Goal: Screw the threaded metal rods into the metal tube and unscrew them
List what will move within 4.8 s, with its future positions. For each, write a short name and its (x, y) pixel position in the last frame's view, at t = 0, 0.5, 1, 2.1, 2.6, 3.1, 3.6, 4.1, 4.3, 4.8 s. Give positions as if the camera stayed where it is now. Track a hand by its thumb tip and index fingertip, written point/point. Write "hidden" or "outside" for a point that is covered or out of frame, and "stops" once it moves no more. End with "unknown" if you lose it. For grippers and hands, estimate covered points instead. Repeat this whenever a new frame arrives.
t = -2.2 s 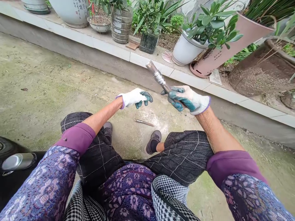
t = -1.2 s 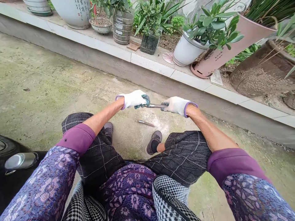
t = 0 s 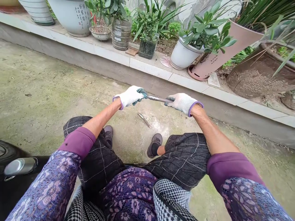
long metal tube wrapped with string: (163, 100) (158, 89) (155, 100) (157, 93) (163, 90) (178, 85) (172, 91) (166, 97) (155, 118) (165, 98)
short metal rod: (144, 120) (142, 130) (139, 118) (131, 130) (136, 124) (144, 122) (139, 125) (136, 126) (138, 125) (140, 125)
left hand: (145, 98)/(147, 98) (148, 100)/(152, 100) (150, 106)/(153, 108) (160, 91)/(155, 96) (157, 93)/(158, 94) (151, 98)/(151, 99) (148, 103)/(149, 103) (151, 107)/(153, 108) (149, 108)/(152, 109) (152, 102)/(155, 102)
right hand: (167, 105)/(167, 104) (157, 95)/(158, 97) (155, 106)/(155, 108) (158, 99)/(158, 92) (160, 95)/(160, 86) (174, 87)/(174, 83) unknown

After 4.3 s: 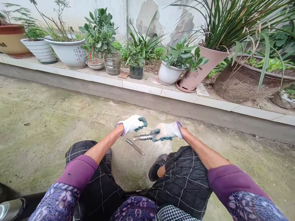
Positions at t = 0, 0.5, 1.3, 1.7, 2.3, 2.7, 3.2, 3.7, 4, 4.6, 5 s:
long metal tube wrapped with string: (151, 136) (158, 115) (149, 119) (158, 109) (152, 117) (149, 115) (150, 109) (155, 106) (155, 106) (159, 104) (157, 122)
short metal rod: (135, 147) (136, 147) (134, 149) (137, 146) (135, 148) (133, 149) (135, 143) (142, 138) (139, 141) (134, 147) (131, 146)
left hand: (144, 127)/(146, 127) (145, 121)/(148, 121) (141, 110)/(144, 109) (147, 118)/(151, 118) (149, 126)/(150, 125) (149, 114)/(147, 115) (152, 105)/(146, 109) (151, 104)/(147, 107) (151, 105)/(149, 107) (148, 113)/(152, 114) (144, 119)/(146, 118)
right hand: (155, 139)/(155, 139) (157, 119)/(158, 120) (149, 122)/(149, 120) (154, 112)/(155, 112) (150, 121)/(150, 119) (150, 121)/(149, 118) (151, 115)/(150, 112) (155, 110)/(150, 113) (156, 111)/(155, 106) (159, 109)/(158, 106) (161, 127)/(160, 127)

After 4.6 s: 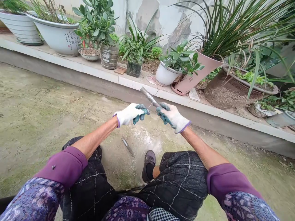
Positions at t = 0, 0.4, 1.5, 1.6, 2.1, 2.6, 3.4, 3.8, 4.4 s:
long metal tube wrapped with string: (156, 104) (151, 122) (157, 111) (159, 108) (153, 127) (155, 115) (153, 130) (156, 109) (156, 119)
short metal rod: (128, 147) (125, 146) (125, 149) (125, 148) (122, 147) (118, 146) (121, 148) (120, 144) (123, 144)
left hand: (145, 113)/(148, 114) (140, 118)/(142, 118) (147, 119)/(150, 119) (147, 119)/(150, 119) (142, 119)/(145, 120) (145, 120)/(146, 122) (139, 125)/(141, 126) (144, 118)/(147, 119) (146, 123)/(147, 124)
right hand: (156, 109)/(154, 106) (156, 127)/(154, 127) (160, 115)/(158, 112) (160, 114)/(159, 111) (156, 132)/(152, 131) (157, 119)/(155, 116) (157, 133)/(154, 133) (156, 115)/(154, 113) (159, 124)/(157, 122)

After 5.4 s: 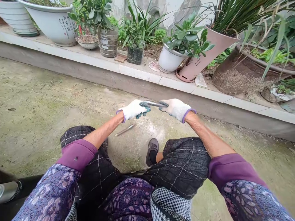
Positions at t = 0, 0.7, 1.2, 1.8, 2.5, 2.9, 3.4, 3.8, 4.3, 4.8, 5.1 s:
long metal tube wrapped with string: (160, 105) (157, 112) (158, 101) (159, 102) (159, 106) (158, 101) (149, 101) (149, 100) (145, 98) (147, 99) (147, 99)
short metal rod: (125, 130) (124, 129) (125, 131) (127, 126) (129, 123) (128, 125) (119, 126) (123, 127) (118, 129) (117, 127) (123, 127)
left hand: (148, 110)/(150, 111) (145, 110)/(147, 110) (146, 106)/(149, 106) (148, 110)/(151, 110) (146, 110)/(148, 111) (146, 107)/(149, 106) (143, 103)/(145, 100) (144, 98)/(144, 100) (145, 93)/(140, 97) (144, 95)/(142, 98) (145, 97)/(143, 98)
right hand: (161, 110)/(159, 108) (162, 117)/(159, 116) (158, 107)/(155, 105) (161, 107)/(160, 105) (161, 112)/(160, 111) (157, 106)/(157, 106) (152, 106)/(149, 107) (150, 104)/(148, 97) (144, 104)/(143, 100) (145, 104)/(144, 104) (146, 105)/(145, 102)

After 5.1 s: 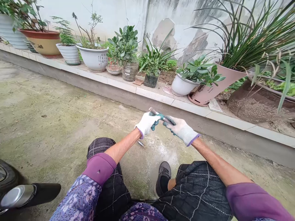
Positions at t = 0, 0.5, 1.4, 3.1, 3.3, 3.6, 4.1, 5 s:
long metal tube wrapped with string: (165, 118) (170, 118) (172, 128) (162, 124) (163, 122) (145, 119) (144, 129) (139, 126)
short metal rod: (140, 142) (140, 142) (141, 142) (154, 135) (157, 134) (156, 140) (160, 142) (158, 142)
left hand: (162, 116)/(161, 117) (165, 124)/(168, 125) (161, 131)/(163, 132) (177, 119)/(173, 123) (177, 123)/(171, 126) (158, 122)/(155, 120) (146, 132)/(144, 132) (143, 127)/(142, 127)
right hand: (164, 124)/(162, 121) (170, 121)/(166, 117) (174, 133)/(171, 132) (160, 120)/(158, 117) (154, 122)/(154, 121) (161, 121)/(157, 121) (161, 126)/(159, 128) (158, 129)/(156, 130)

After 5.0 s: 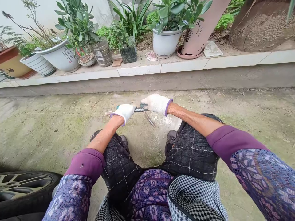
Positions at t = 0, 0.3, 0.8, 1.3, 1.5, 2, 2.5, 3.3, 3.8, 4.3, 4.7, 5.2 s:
long metal tube wrapped with string: (128, 111) (133, 107) (124, 104) (131, 108) (126, 104) (128, 110) (126, 108) (122, 104) (123, 107) (129, 106) (130, 100) (134, 103)
short metal rod: (149, 119) (149, 118) (151, 119) (154, 119) (152, 119) (154, 120) (153, 121) (155, 121) (158, 123) (156, 123) (150, 121) (151, 118)
left hand: (131, 111)/(132, 111) (137, 109)/(138, 107) (129, 104)/(129, 104) (135, 109)/(137, 107) (132, 104)/(134, 102) (131, 110)/(132, 110) unknown
right hand: (144, 107)/(144, 108) (146, 100)/(142, 102) (143, 108)/(143, 110) (144, 100)/(143, 101) (140, 104)/(140, 105) (143, 100)/(143, 101) (138, 106)/(140, 107) (140, 97)/(137, 98) (137, 105)/(138, 105) (142, 99)/(141, 101) (143, 100)/(141, 102) (147, 108)/(148, 111)

